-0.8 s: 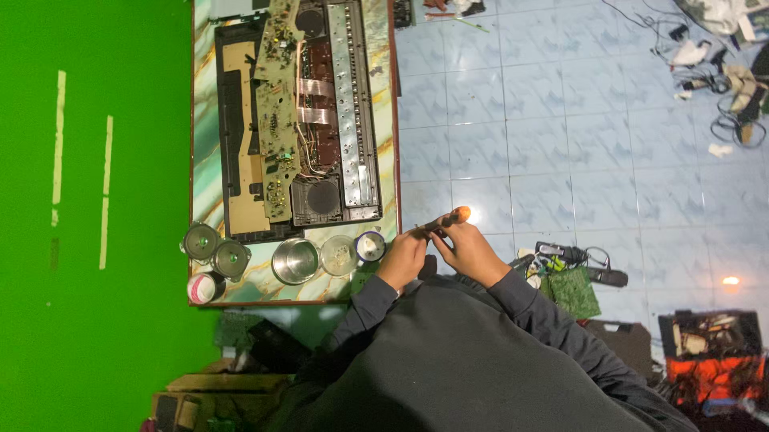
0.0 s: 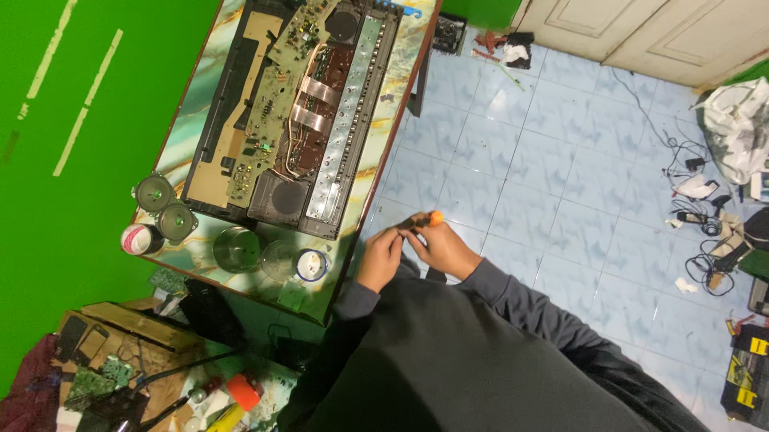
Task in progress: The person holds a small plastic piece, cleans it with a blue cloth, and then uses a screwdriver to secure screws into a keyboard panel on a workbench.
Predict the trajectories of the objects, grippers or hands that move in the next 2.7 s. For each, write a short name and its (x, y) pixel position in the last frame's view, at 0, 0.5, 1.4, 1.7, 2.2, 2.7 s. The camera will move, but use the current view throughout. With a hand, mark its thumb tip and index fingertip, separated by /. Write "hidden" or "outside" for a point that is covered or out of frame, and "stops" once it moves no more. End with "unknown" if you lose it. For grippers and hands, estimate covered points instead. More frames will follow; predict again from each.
orange-capped screwdriver: (418, 221) (417, 154) (427, 107) (433, 95) (440, 100) (454, 109)
left hand: (400, 235)/(402, 231) (403, 173)/(405, 169) (424, 147)/(413, 142) (411, 160)/(405, 160) (412, 163)/(406, 159) (427, 164)/(420, 159)
right hand: (405, 236)/(403, 229) (409, 166)/(408, 163) (429, 126)/(420, 130) (422, 118)/(410, 116) (423, 122)/(415, 121) (436, 130)/(423, 133)

